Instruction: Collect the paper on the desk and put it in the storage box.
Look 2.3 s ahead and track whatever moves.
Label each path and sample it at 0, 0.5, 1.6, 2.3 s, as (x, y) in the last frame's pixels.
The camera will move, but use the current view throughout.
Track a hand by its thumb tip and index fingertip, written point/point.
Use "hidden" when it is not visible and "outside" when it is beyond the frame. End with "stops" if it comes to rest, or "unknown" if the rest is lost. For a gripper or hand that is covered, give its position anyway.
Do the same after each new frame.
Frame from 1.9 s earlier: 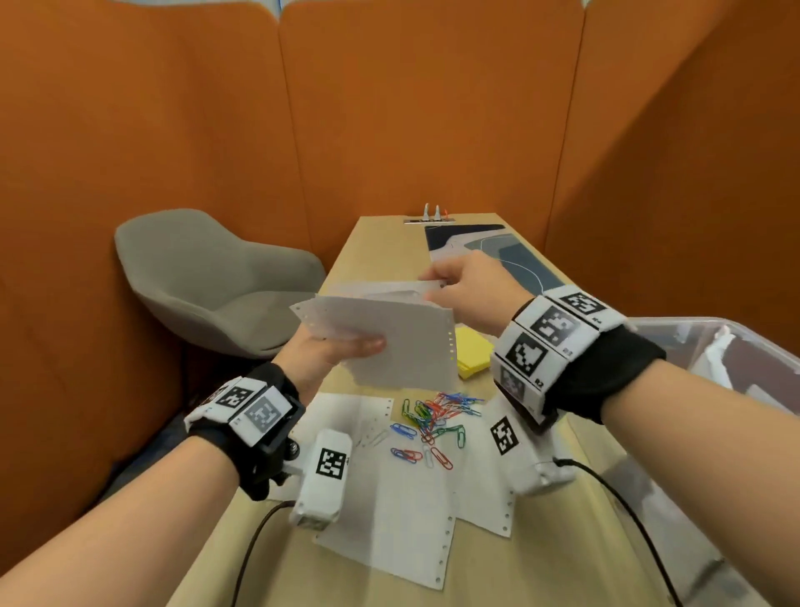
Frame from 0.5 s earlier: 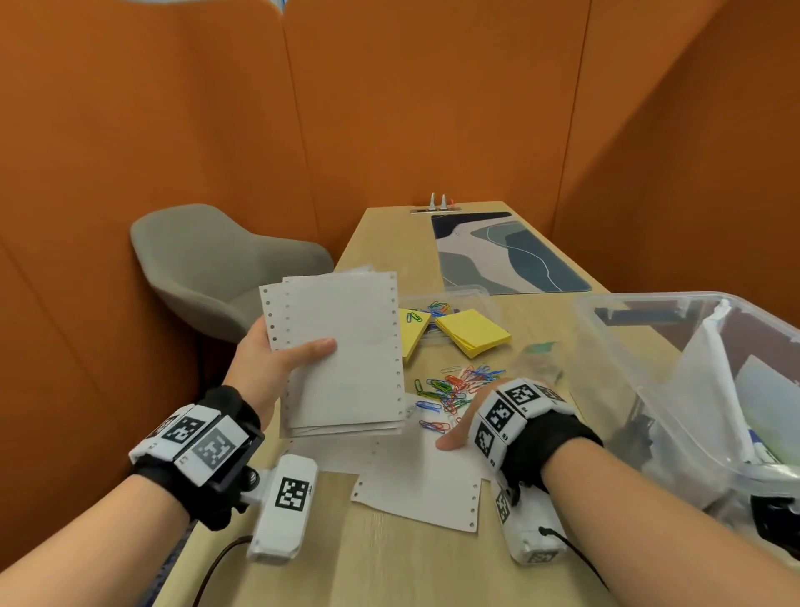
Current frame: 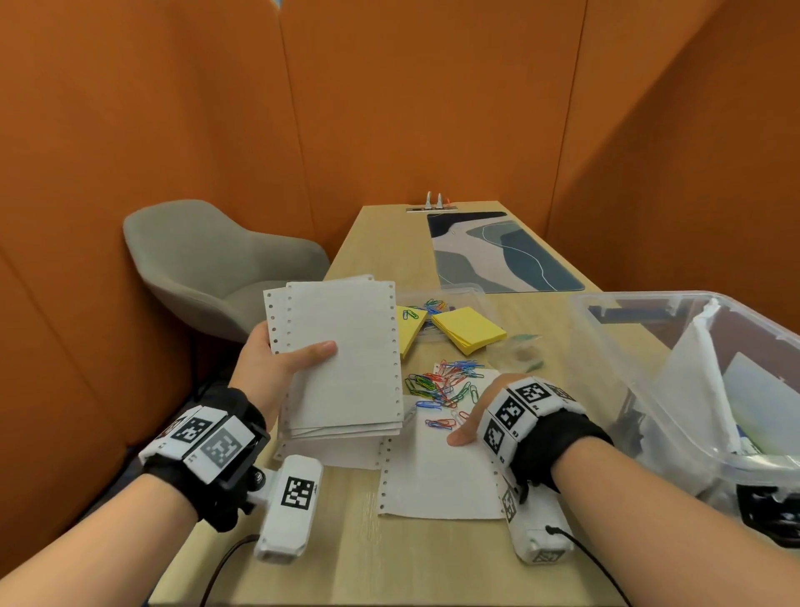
stack of white perforated paper: (340, 357) (355, 357) (435, 340) (485, 352)
white perforated paper sheet: (444, 461) (461, 426) hidden hidden
white perforated paper sheet: (338, 451) (338, 451) (338, 451) (354, 375)
left hand: (336, 346)/(323, 319) (349, 344)/(338, 316) (410, 307)/(398, 302) (342, 365)/(327, 354)
right hand: (459, 397)/(496, 389) (495, 390)/(491, 379) (460, 335)/(462, 299) (522, 356)/(513, 299)

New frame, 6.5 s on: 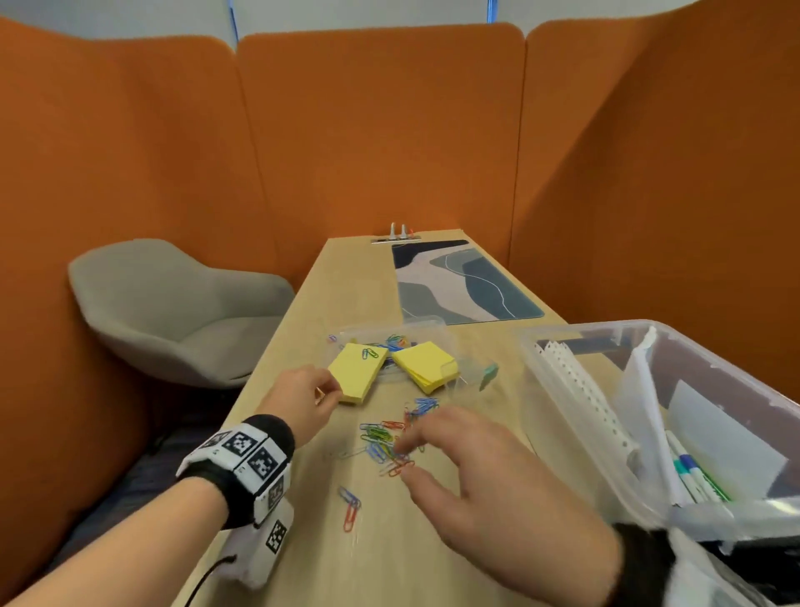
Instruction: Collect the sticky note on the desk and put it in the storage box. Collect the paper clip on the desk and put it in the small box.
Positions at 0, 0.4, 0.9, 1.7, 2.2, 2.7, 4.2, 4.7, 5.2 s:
yellow sticky note pad: (356, 370) (363, 373) (367, 373) (376, 311) (449, 235) hidden (584, 347) stops
yellow sticky note pad: (426, 365) (428, 359) (427, 362) (394, 337) (489, 298) hidden (605, 381) stops
clear plastic lid with blue handle: (394, 349) (394, 349) (394, 349) (394, 349) (394, 349) (394, 349) (394, 349) (394, 349) (372, 386)

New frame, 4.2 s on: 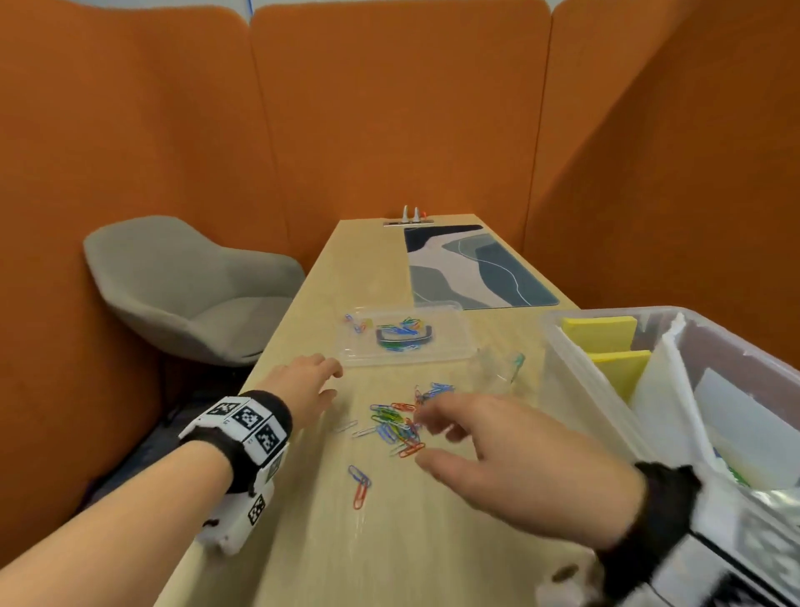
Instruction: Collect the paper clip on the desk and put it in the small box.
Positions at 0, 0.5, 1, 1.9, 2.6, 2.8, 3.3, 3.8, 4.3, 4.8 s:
clear plastic lid with blue handle: (405, 334) (405, 334) (382, 368) (357, 390) (347, 309) (355, 296) (339, 275) (345, 328) (361, 332) (361, 332)
small clear plastic box: (502, 369) (502, 367) (502, 365) (517, 385) (495, 379) (489, 377) (473, 373) (464, 361) (415, 392) (317, 335)

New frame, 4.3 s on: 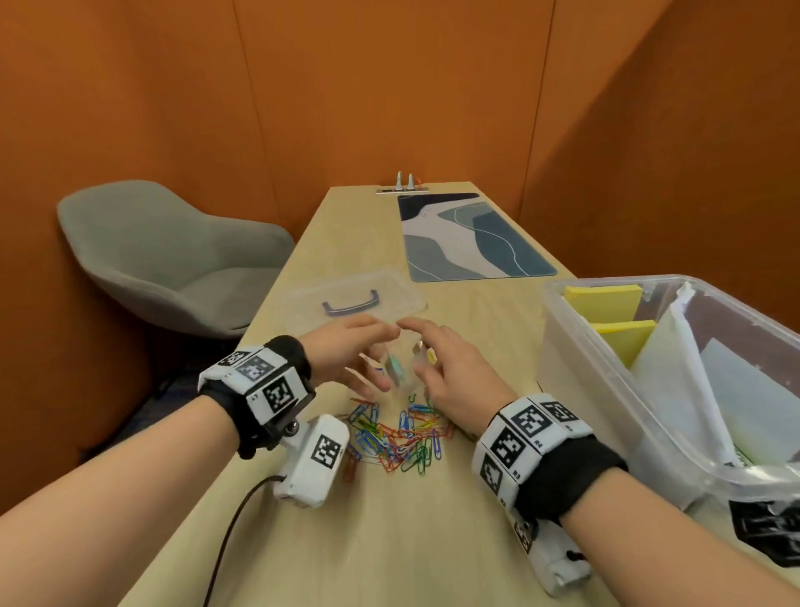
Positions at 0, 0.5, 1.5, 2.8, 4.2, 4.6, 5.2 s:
small clear plastic box: (408, 364) (303, 306) (337, 323) (439, 338) (488, 343) (443, 355) (452, 338)
bunch of colorful paper clips: (398, 438) (398, 438) (398, 438) (398, 438) (390, 428) (376, 434) (376, 434)
left hand: (400, 327)/(402, 336) (278, 301)/(295, 303) (328, 285)/(334, 285) (382, 363)/(377, 351) (403, 423)/(410, 405) (407, 312)/(417, 301) (337, 476)/(348, 401)
right hand: (412, 360)/(394, 318) (439, 398)/(424, 380) (444, 331)/(440, 316) (467, 321)/(470, 275) (465, 348)/(508, 287) (423, 378)/(467, 311) (428, 367)/(487, 302)

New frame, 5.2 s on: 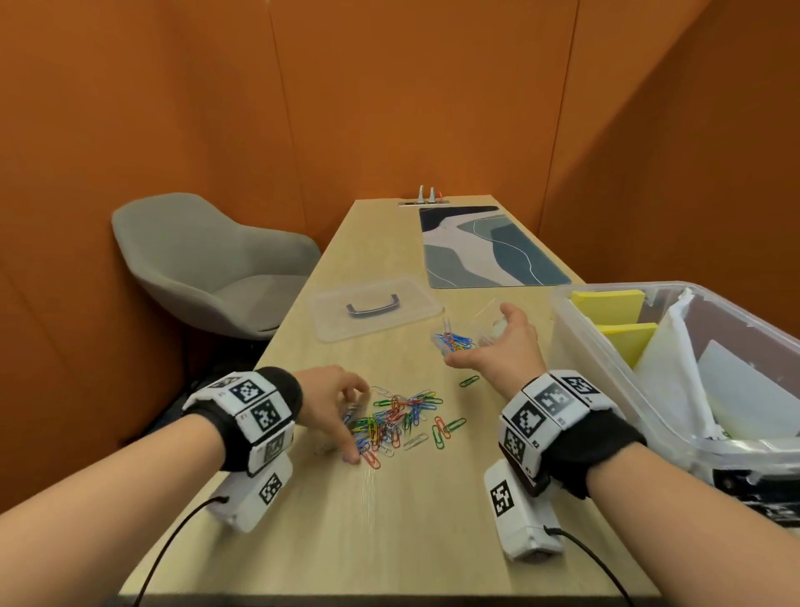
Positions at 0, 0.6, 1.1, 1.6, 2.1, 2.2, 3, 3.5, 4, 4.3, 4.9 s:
small clear plastic box: (465, 337) (488, 337) (485, 359) (471, 377) (460, 379) (460, 374) (474, 356) (486, 349) (493, 353) (489, 347) (467, 346)
bunch of colorful paper clips: (394, 422) (431, 428) (426, 416) (390, 431) (446, 378) (451, 376) (469, 360) (479, 350) (488, 355) (485, 349) (462, 348)
left hand: (358, 454)/(369, 392) (465, 403)/(478, 389) (444, 443)/(443, 432) (408, 427)/(418, 412) (452, 332)/(461, 327) (460, 355)/(471, 351) (460, 334)/(466, 326) (418, 361)/(445, 345) (457, 446)/(468, 409) (425, 412)/(429, 385) (422, 427)/(421, 396)
right hand: (442, 361)/(499, 305) (473, 355)/(530, 297) (465, 381)/(526, 319) (453, 409)/(506, 337) (438, 414)/(491, 339) (438, 406)/(492, 335) (450, 380)/(512, 324) (465, 363)/(529, 318) (475, 370)/(532, 314) (473, 374)/(518, 293) (455, 376)/(484, 283)

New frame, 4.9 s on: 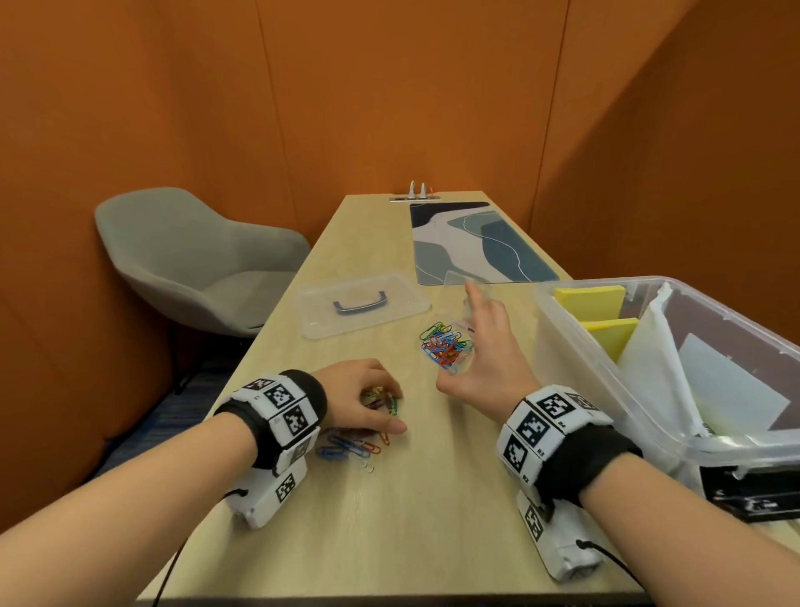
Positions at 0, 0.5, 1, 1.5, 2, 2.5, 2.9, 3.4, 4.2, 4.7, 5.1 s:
small clear plastic box: (450, 344) (431, 351) (422, 353) (427, 348) (423, 362) (418, 363) (424, 361) (422, 357) (420, 342) (421, 345) (424, 356)
bunch of colorful paper clips: (445, 345) (423, 353) (415, 353) (423, 349) (418, 364) (414, 365) (422, 365) (415, 359) (415, 345) (415, 348) (421, 357)
left hand: (405, 426)/(405, 395) (372, 431)/(387, 414) (417, 331)/(431, 316) (321, 448)/(323, 390) (371, 443)/(383, 420) (393, 332)/(399, 326) (435, 344)/(439, 329) (436, 339)/(439, 334) (407, 305)/(428, 307) (408, 306)/(416, 281) (409, 323)/(419, 338)
right hand: (438, 374)/(467, 280) (416, 375)/(460, 299) (399, 378)/(447, 302) (413, 369)/(452, 292) (408, 388)/(450, 314) (402, 390)/(445, 317) (400, 384)/(442, 311) (403, 376)/(448, 308) (409, 367)/(448, 301) (404, 370)/(447, 305) (404, 379)/(442, 313)

